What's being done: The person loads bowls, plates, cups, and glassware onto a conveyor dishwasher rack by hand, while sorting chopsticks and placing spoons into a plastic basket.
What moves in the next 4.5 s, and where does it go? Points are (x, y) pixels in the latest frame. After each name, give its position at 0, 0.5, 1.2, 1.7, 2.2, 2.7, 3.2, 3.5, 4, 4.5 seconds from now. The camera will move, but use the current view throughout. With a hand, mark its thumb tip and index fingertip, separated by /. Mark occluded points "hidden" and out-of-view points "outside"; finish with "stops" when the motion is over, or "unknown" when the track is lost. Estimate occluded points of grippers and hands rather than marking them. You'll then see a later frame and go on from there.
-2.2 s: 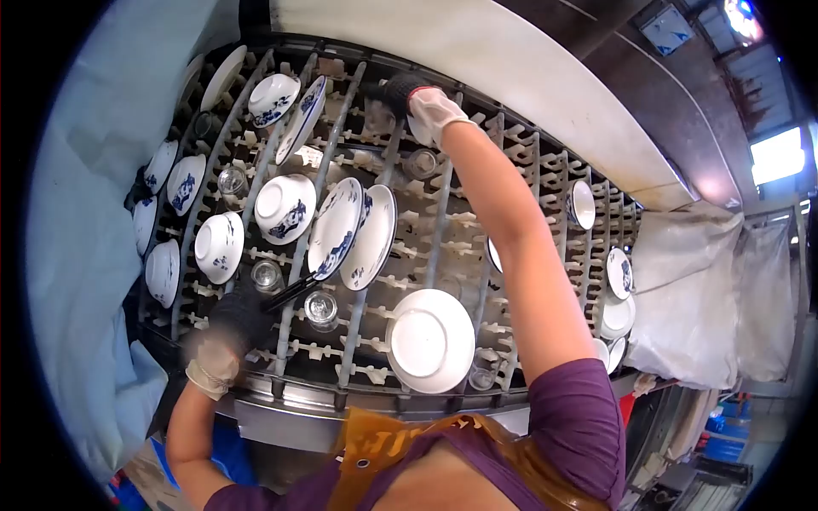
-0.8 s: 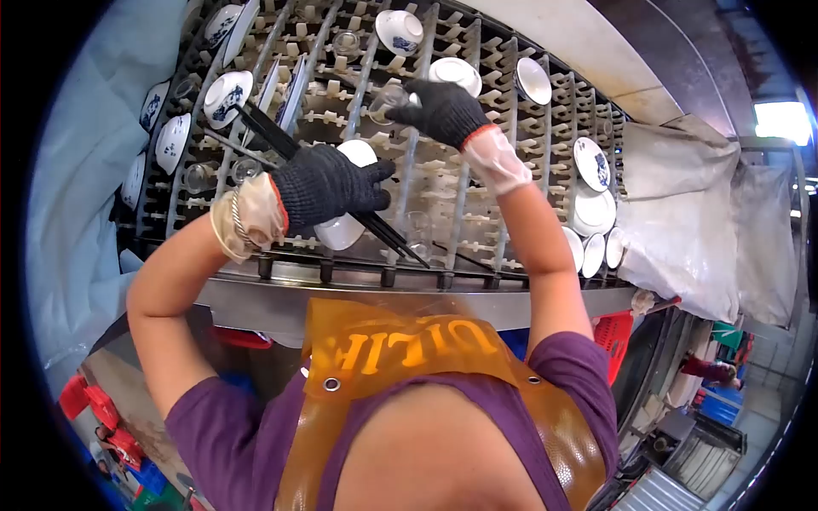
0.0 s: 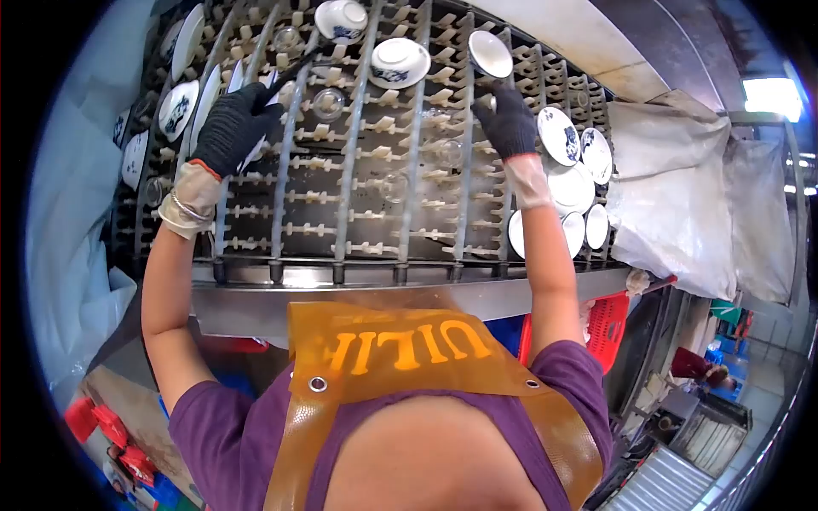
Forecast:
bunch of black chopsticks: (271, 89) (280, 82) (279, 158) (283, 213) (445, 247) (461, 247) (470, 241) (475, 239) (482, 240) (496, 240)
blue-patterned plate: (559, 135) (559, 135) (547, 101) (536, 104) stops
blue-patterned bowl: (521, 234) (521, 234) (521, 234) (521, 234) (515, 215) (530, 197) (518, 190) (503, 208) (492, 212) (492, 212)
blue-patterned bowl: (573, 235) (573, 235) (573, 235) (573, 235) (573, 235) (580, 188) (550, 158) (550, 158) (535, 178) (529, 184)
left hand: (279, 108)/(267, 99) (282, 114)/(271, 101) (263, 114)/(259, 99) (217, 151)/(233, 145) (463, 239)/(467, 233) (479, 251)/(485, 243) (492, 250)/(495, 243) (497, 250)/(501, 242) (504, 249)/(507, 241) (516, 250)/(519, 243)
right hand: (473, 105)/(488, 86) (491, 57)/(498, 66) (566, 129)/(565, 126) (567, 267)/(579, 250) (542, 239)/(555, 225) (589, 200)/(586, 188) (524, 192)/(531, 176) (518, 197)/(529, 170) (559, 168)/(555, 160) (597, 189)/(600, 175)

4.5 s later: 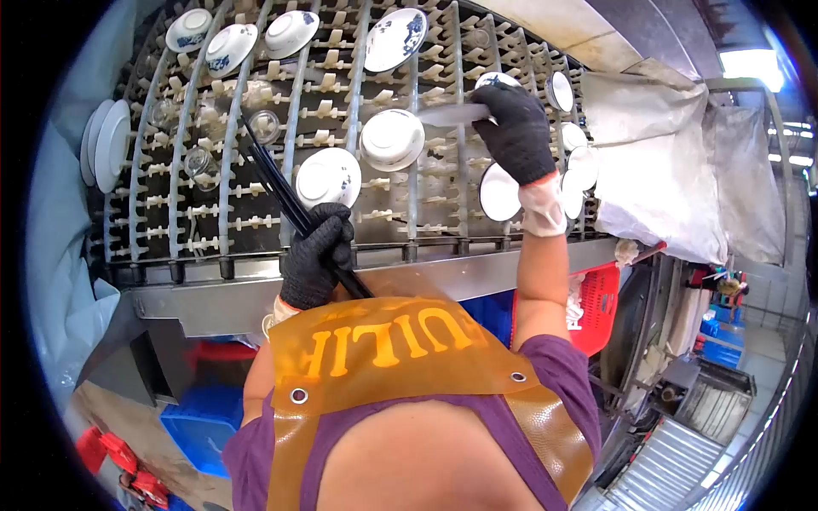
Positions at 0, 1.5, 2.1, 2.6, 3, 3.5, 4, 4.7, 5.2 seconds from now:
bunch of black chopsticks: (300, 215) (376, 219) (401, 213) (422, 214) (443, 222) (455, 218) (468, 215) (488, 213) (484, 200)
large blue-patterned plate: (452, 114) (447, 84) stops
blue-patterned bowl: hidden hidden (585, 169) (578, 167) (578, 167) (578, 167) (578, 167) (559, 161) (552, 167)
small white bowl: hidden hidden hidden (604, 176) (604, 176) (596, 157) (610, 142) stops
left hand: (333, 224)/(343, 214) (401, 219)/(409, 209) (422, 219)/(430, 208) (442, 218)/(449, 207) (457, 219)/(464, 210) (472, 218)/(477, 210) (485, 216)/(488, 209) (507, 220)/(508, 213) (515, 218)/(512, 213)
right hand: (474, 120)/(473, 97) (556, 193)/(568, 177) (563, 164)/(587, 152) (575, 213)/(579, 192) (564, 227)/(569, 221) (592, 158)/(595, 156) (588, 143)/(591, 139) (583, 145)/(581, 136) (581, 86)/(573, 85)

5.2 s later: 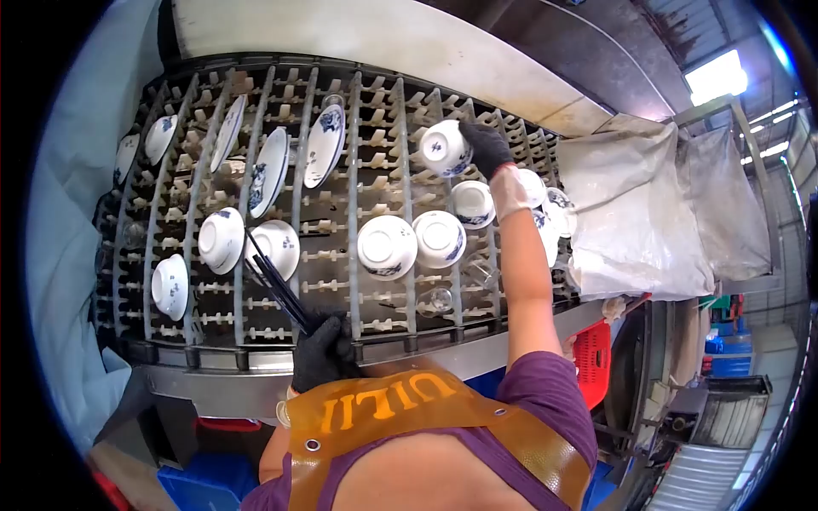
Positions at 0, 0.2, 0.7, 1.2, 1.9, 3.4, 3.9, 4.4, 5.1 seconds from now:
bunch of black chopsticks: (291, 304) (299, 301) (322, 300) (350, 303) (381, 304) (439, 304) (450, 306) (464, 302) (484, 304)
blue-patterned bowl: (446, 148) (432, 163) stops
small white bowl: (527, 187) (527, 187) (527, 187) (520, 186) (501, 179) stops
blue-patterned plate: (544, 238) (544, 238) (544, 238) (544, 238) (540, 238) (529, 156) stops
blue-patterned plate: hidden hidden hidden hidden hidden (589, 222) (565, 215) (555, 195) (555, 195)
plain white plate: hidden hidden hidden hidden hidden (586, 253) (586, 253) (583, 255) (576, 234)
left hand: (335, 322)/(337, 315) (342, 318)/(343, 313) (361, 316)/(364, 308) (383, 315)/(386, 306) (408, 313)/(411, 304) (457, 307)/(460, 298) (466, 307)/(470, 299) (479, 304)/(482, 296) (496, 303)/(501, 296)
right hand: (457, 125)/(453, 127) (431, 124)/(432, 111) (421, 105)/(436, 92) (527, 188)/(533, 171) (548, 232)/(568, 219) (607, 294)/(614, 293) (564, 211)/(571, 206) (576, 244)/(583, 231) (584, 240)/(582, 238)

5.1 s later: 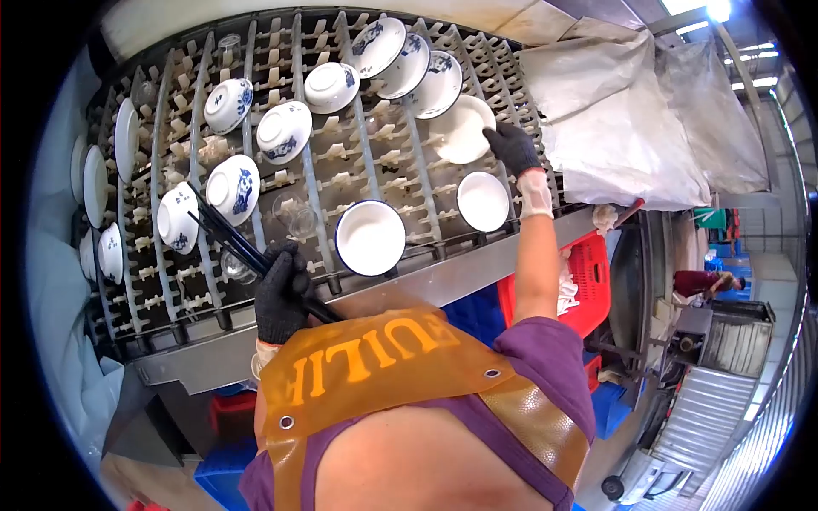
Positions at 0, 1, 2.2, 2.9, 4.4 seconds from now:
bunch of black chopsticks: (259, 263) (309, 256) (456, 251) (623, 349) hidden
white bowl: (483, 201) (405, 220) (477, 225) stops
left hand: (282, 257)/(291, 246) (328, 250)/(336, 237) (466, 245)/(472, 242) (524, 254)/(519, 244) (537, 253)/(544, 246)
right hand: (484, 136)/(486, 134) (420, 250)/(419, 236) (465, 298)/(451, 301) (620, 344)/(619, 341) (567, 265)/(575, 260)

